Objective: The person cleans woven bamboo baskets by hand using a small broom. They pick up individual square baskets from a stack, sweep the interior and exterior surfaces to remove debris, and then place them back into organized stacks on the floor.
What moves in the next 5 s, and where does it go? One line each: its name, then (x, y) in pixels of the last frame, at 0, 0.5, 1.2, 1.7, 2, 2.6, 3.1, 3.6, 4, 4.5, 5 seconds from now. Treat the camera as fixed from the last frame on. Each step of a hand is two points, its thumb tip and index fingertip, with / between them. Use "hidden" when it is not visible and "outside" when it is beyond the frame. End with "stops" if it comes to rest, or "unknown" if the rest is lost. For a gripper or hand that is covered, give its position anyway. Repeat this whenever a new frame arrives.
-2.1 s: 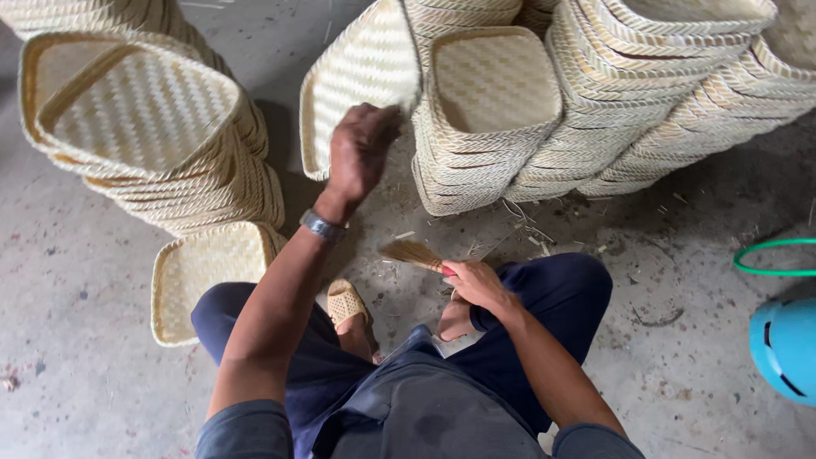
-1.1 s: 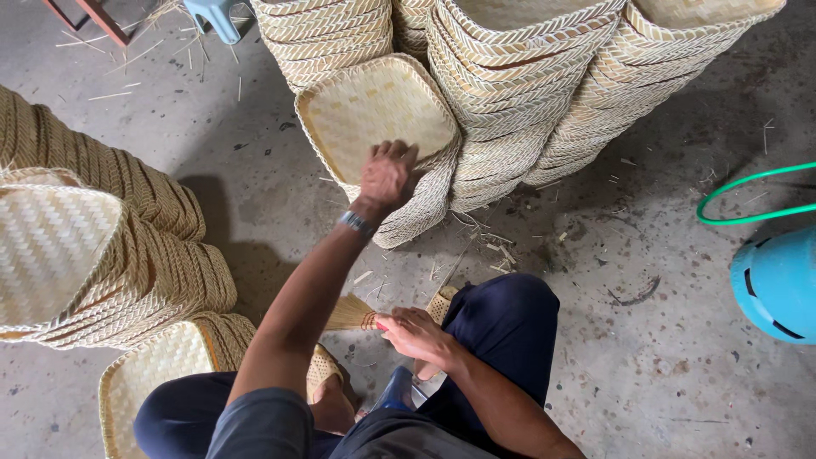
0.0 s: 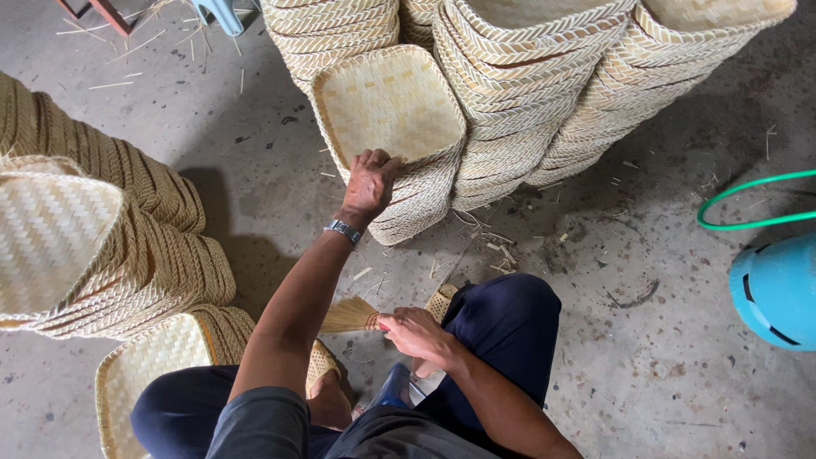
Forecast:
small straw hand broom: (362, 317) (361, 323) (364, 341) (262, 236) (136, 306) (248, 334) (220, 344) (278, 200) (247, 265) (304, 242) (212, 295)
square woven bamboo basket: (41, 245) (41, 245) (58, 251) (165, 253) (233, 246) (216, 249) (204, 264) (251, 266) (248, 307) (237, 306) (246, 276)
left hand: (393, 172)/(402, 159) (285, 223)/(264, 202) (44, 307)/(42, 319) (103, 323)/(98, 308) (171, 306)/(164, 289) (170, 306)/(163, 289) (165, 332)/(162, 316) (215, 322)/(206, 307) (254, 289)/(236, 273) (191, 322)/(189, 301) (191, 306)/(182, 291)
right hand: (388, 333)/(386, 324) (392, 339)/(384, 328) (394, 351)/(388, 336) (306, 276)/(306, 255) (223, 321)/(216, 296) (287, 345)/(279, 334) (292, 349)/(286, 329) (287, 278)/(308, 254) (290, 323)/(298, 307) (351, 280)/(344, 262) (294, 313)/(276, 301)

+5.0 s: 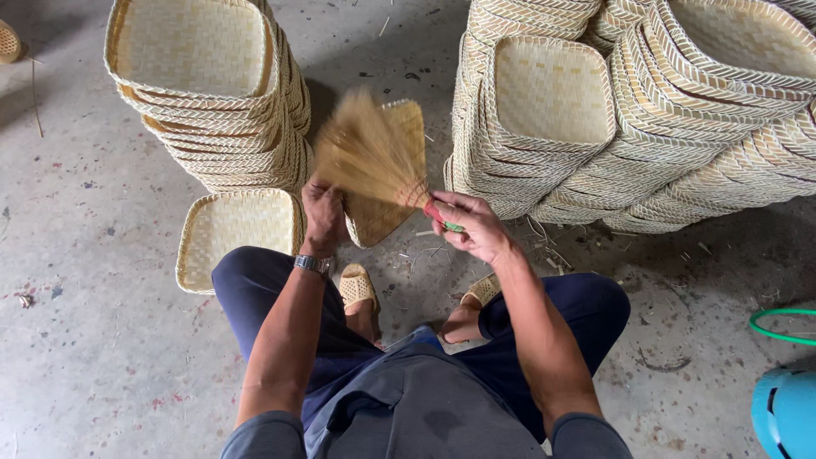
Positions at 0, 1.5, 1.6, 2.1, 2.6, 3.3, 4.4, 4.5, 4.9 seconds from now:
small straw hand broom: (385, 166) (437, 170) (431, 217) (443, 243) (459, 252) (450, 248) (439, 247) (436, 253) (431, 267)
square woven bamboo basket: (385, 172) (344, 134) (357, 121) (507, 61) (548, 80) (566, 80) (563, 86) stops
left hand: (341, 174)/(338, 158) (309, 143)/(303, 125) (339, 133)/(334, 113) (532, 125)/(550, 115) (587, 132)/(591, 126) (568, 131)/(568, 129) (374, 89)/(352, 76) (306, 89)/(288, 92) (187, 92)/(153, 89)
right hand: (446, 210)/(430, 195) (462, 230)/(465, 202) (465, 242)/(462, 222) (467, 270)/(461, 252) (467, 269)/(462, 257) (469, 272)/(463, 256) (468, 270)/(460, 259) (465, 275)/(458, 264) (467, 286)/(456, 270)

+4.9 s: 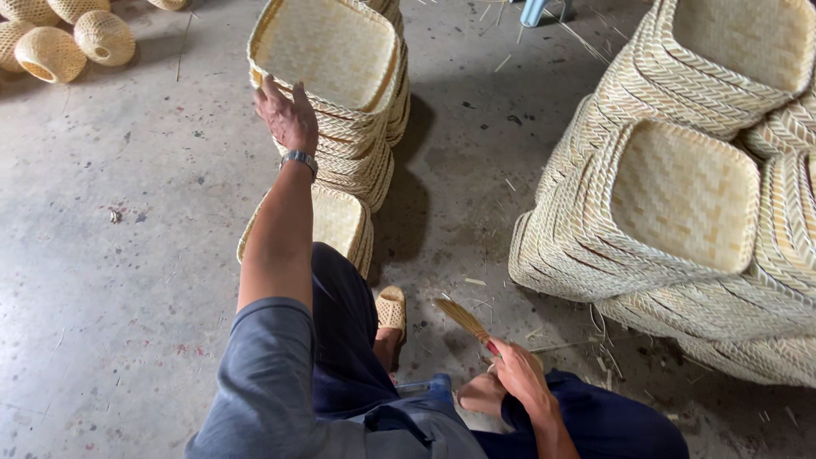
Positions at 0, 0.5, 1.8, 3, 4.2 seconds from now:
small straw hand broom: (468, 325) (464, 327) (476, 255) (578, 193) (539, 268)
square woven bamboo basket: (321, 51) (311, 55) (440, 174) (460, 248) (446, 218)
left hand: (301, 86)/(273, 76) (259, 80)/(244, 71) (374, 179)/(372, 160) (406, 192)/(415, 179) (405, 229)/(417, 211)
right hand: (498, 359)/(492, 339) (494, 359)/(487, 341) (513, 292)/(511, 272) (554, 266)/(574, 257) (543, 294)/(548, 284)

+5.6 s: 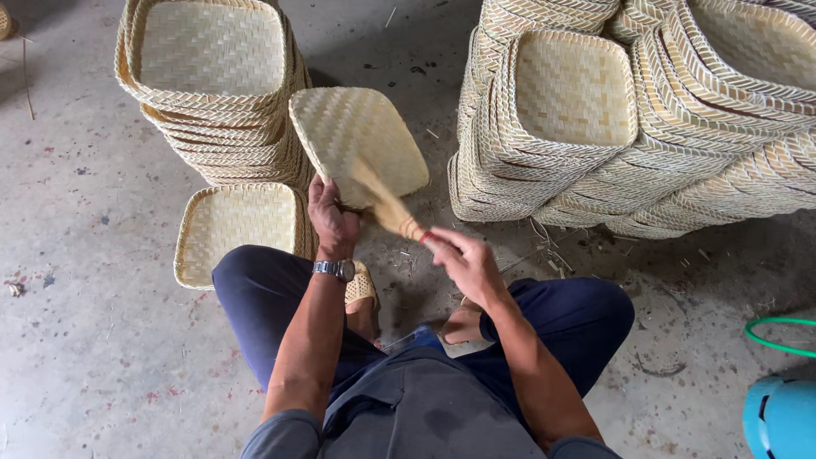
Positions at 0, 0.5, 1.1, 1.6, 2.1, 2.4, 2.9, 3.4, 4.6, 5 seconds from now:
small straw hand broom: (390, 207) (425, 177) (448, 243) (452, 247) (451, 244) (453, 245) (451, 250) (440, 270) (462, 106) (452, 175)
square woven bamboo basket: (358, 144) (377, 148) (561, 49) (599, 71) (596, 77) (594, 85) stops
square woven bamboo basket: (210, 47) (210, 47) (210, 47) (210, 47) (210, 47) (210, 47) (210, 47) (210, 47) (380, 129) (389, 145)
left hand: (328, 181)/(327, 164) (342, 177)/(340, 164) (537, 115)/(544, 106) (566, 130)/(575, 131) (564, 136)/(576, 133) (564, 126)/(552, 79) (441, 106)/(417, 80) (230, 92)/(233, 124) (337, 171)/(336, 161) (337, 173)/(337, 168)
right hand: (440, 241)/(434, 226) (454, 236)/(461, 212) (474, 269)/(471, 256) (473, 271)/(473, 257) (475, 273)/(473, 262) (472, 271)/(472, 258) (479, 277)/(476, 266) (476, 289)/(470, 277) (488, 165)/(485, 152) (489, 200)/(485, 197)

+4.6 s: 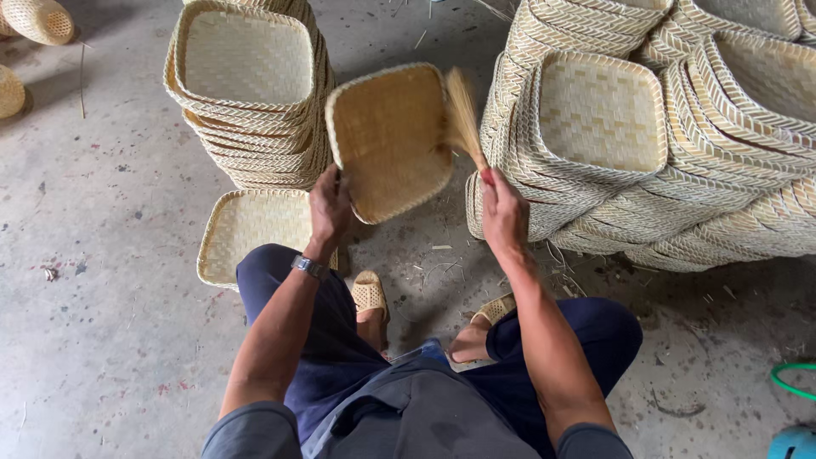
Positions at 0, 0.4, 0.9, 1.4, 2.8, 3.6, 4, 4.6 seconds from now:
small straw hand broom: (467, 125) (455, 190) (499, 125) (499, 137) (456, 163) (384, 186) (439, 202) (436, 278)
square woven bamboo basket: (390, 142) (397, 157) (409, 181) (422, 201) (389, 165) (369, 143) (381, 159) (549, 57)
left hand: (345, 178)/(346, 168) (345, 180)/(346, 175) (351, 191)/(355, 192) (381, 192)/(367, 175) (355, 189)/(363, 172) (353, 188)/(352, 168) (346, 183)/(343, 170) (523, 137)/(538, 124)
right hand: (488, 182)/(486, 169) (488, 215)/(486, 213) (490, 196)/(504, 182) (472, 208)/(487, 202) (481, 227)/(481, 211) (435, 242)/(425, 227) (453, 255)/(459, 232) (458, 303)/(461, 293)

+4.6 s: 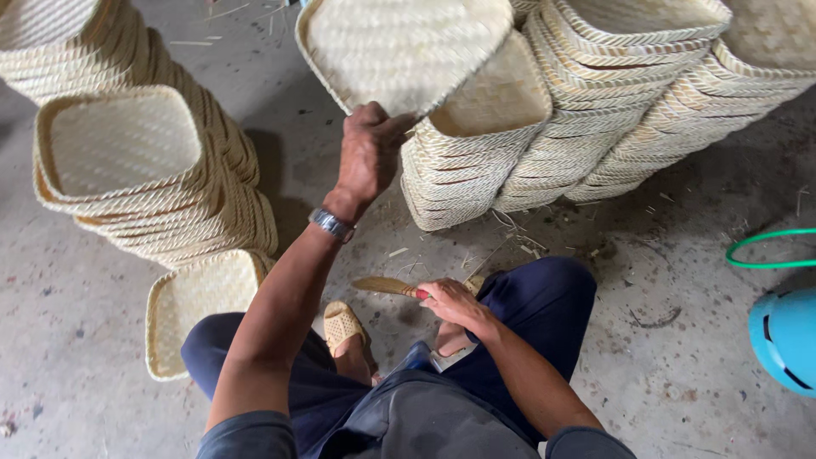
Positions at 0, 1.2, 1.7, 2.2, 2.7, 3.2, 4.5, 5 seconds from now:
small straw hand broom: (393, 287) (402, 280) (399, 296) (404, 301) (401, 301) (400, 303) (362, 131) (374, 171)
square woven bamboo basket: (402, 48) (489, 78) stops
square woven bamboo basket: (122, 143) (122, 143) (122, 143) (122, 143) (133, 145) (138, 126) (337, 197) (344, 207)
left hand: (405, 133)/(414, 117) (450, 146)/(450, 109) (172, 187)/(161, 205) (121, 181)/(67, 189) (76, 194)/(67, 194) (91, 177)/(86, 175) (290, 244)/(276, 218) (294, 250)/(282, 220)
right hand: (421, 303)/(421, 292) (432, 300)/(429, 289) (433, 305)/(427, 295) (437, 311)/(433, 301) (435, 307)/(432, 302) (433, 311)/(429, 304) (400, 184)/(399, 165) (403, 196)/(398, 195)

